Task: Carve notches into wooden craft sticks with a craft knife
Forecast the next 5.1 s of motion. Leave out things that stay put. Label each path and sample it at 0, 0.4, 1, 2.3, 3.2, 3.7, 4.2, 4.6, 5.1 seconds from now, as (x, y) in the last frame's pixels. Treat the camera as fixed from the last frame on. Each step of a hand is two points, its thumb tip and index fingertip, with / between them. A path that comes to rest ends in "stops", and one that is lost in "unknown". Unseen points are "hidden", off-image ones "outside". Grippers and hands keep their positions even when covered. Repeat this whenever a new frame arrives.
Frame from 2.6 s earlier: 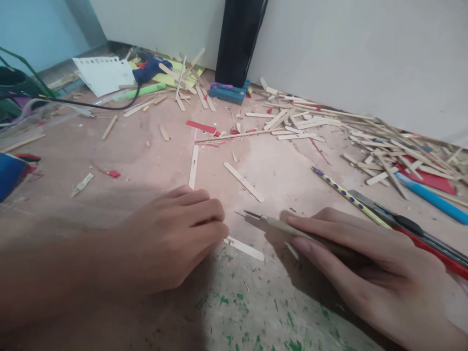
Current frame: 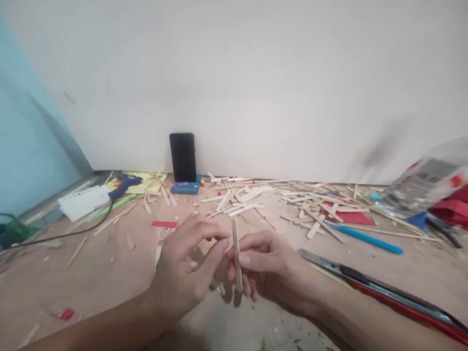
notched wooden craft stick: (237, 254) (233, 257) (231, 261) (232, 259) (231, 268) (229, 266) (229, 263) (231, 282) (245, 262)
left hand: (223, 240)/(231, 245) (223, 250)/(234, 253) (224, 251)/(227, 260) (220, 243)/(215, 254) (227, 258)/(225, 265) (224, 256)/(222, 264) (221, 254)/(221, 261) (205, 238)/(206, 242) (216, 229)/(209, 250)
right hand: (239, 261)/(230, 264) (230, 262)/(229, 274) (226, 261)/(230, 279) (229, 259)/(227, 272) (225, 270)/(225, 280) (225, 267)/(224, 286) (224, 264)/(224, 283) (225, 281)/(232, 296) (238, 251)/(241, 269)

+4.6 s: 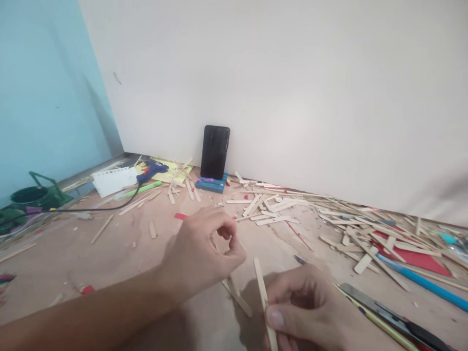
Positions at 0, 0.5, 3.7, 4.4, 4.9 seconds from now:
wooden-handled craft knife: hidden hidden (322, 307) (330, 292) (329, 309)
notched wooden craft stick: (265, 307) (291, 290) outside (269, 345) (265, 336)
left hand: (236, 246)/(238, 251) (256, 241)/(245, 264) (271, 347)/(252, 350) (250, 336)/(255, 346) (252, 328)/(250, 348)
right hand: (262, 306)/(264, 325) (285, 275)/(282, 296) (284, 288)/(277, 309) (289, 279)/(322, 341) (280, 291)/(294, 340)

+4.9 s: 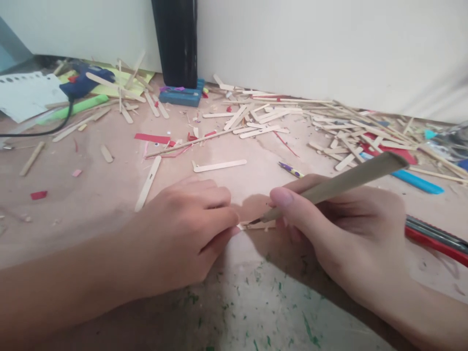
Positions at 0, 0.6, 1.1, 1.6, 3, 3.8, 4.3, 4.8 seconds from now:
wooden-handled craft knife: (325, 190) (316, 189) (284, 177) (307, 169) (303, 179) (316, 186) (323, 199) (325, 191)
notched wooden craft stick: (247, 226) (244, 225) (247, 226) (249, 222) (246, 220) (246, 220) (244, 221) (236, 215)
left hand: (234, 222)/(232, 236) (229, 220)/(231, 234) (234, 220)/(233, 234) (235, 220)/(237, 233) (227, 207)/(238, 221) (227, 209)/(235, 223) (223, 208)/(235, 223) (237, 212)/(233, 221)
right hand: (267, 185)/(277, 223) (264, 187)/(277, 225) (256, 172)/(272, 215) (277, 161)/(274, 197) (253, 183)/(274, 217) (259, 189)/(276, 225) (257, 199)/(265, 222) (270, 183)/(270, 204)

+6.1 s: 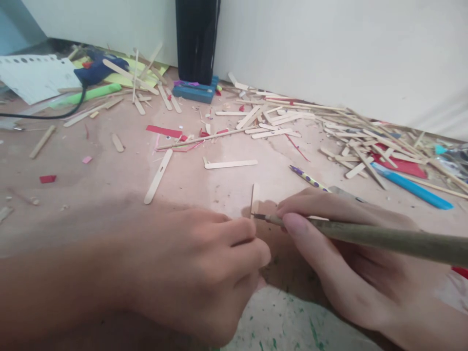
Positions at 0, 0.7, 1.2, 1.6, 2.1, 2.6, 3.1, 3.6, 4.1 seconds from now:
wooden-handled craft knife: (358, 234) (360, 242) (357, 234) (326, 184) (330, 176) (338, 175) (341, 178) (326, 180) (325, 181)
notched wooden craft stick: hidden (254, 214) (254, 214) (251, 209) (247, 204) (239, 184) (248, 205) stops
right hand: (284, 218)/(278, 225) (282, 220)/(277, 226) (274, 222)/(271, 229) (283, 187)/(279, 199) (295, 173)/(299, 188) (302, 167)/(299, 183) (304, 167)/(295, 185) (286, 174)/(294, 212) (283, 173)/(291, 211)

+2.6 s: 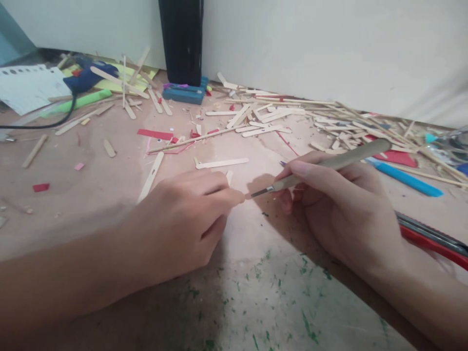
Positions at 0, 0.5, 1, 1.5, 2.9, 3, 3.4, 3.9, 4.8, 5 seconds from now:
wooden-handled craft knife: (320, 169) (323, 171) (310, 174) (308, 175) stops
notched wooden craft stick: (229, 182) (238, 203) stops
left hand: (227, 208)/(242, 207) (228, 197)/(241, 203) stops
right hand: (287, 162)/(284, 178) (288, 162)/(281, 180) (272, 170)/(282, 207) (269, 170)/(279, 206) (268, 173)/(280, 209) (267, 172)/(278, 209) stops

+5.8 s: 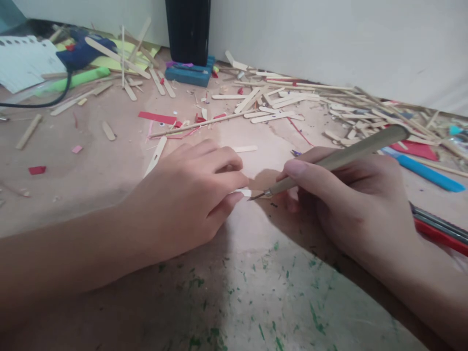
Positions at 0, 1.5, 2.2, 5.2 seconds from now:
wooden-handled craft knife: (329, 164) (342, 164) (268, 190) hidden
notched wooden craft stick: (246, 193) (245, 195) (268, 214) (220, 257)
left hand: (239, 187)/(243, 188) (235, 191)/(236, 203) (240, 202)/(258, 214) (178, 266)/(211, 275)
right hand: (279, 158)/(291, 200) (279, 164)/(280, 168) (293, 170)/(271, 162) (218, 160)/(216, 138)

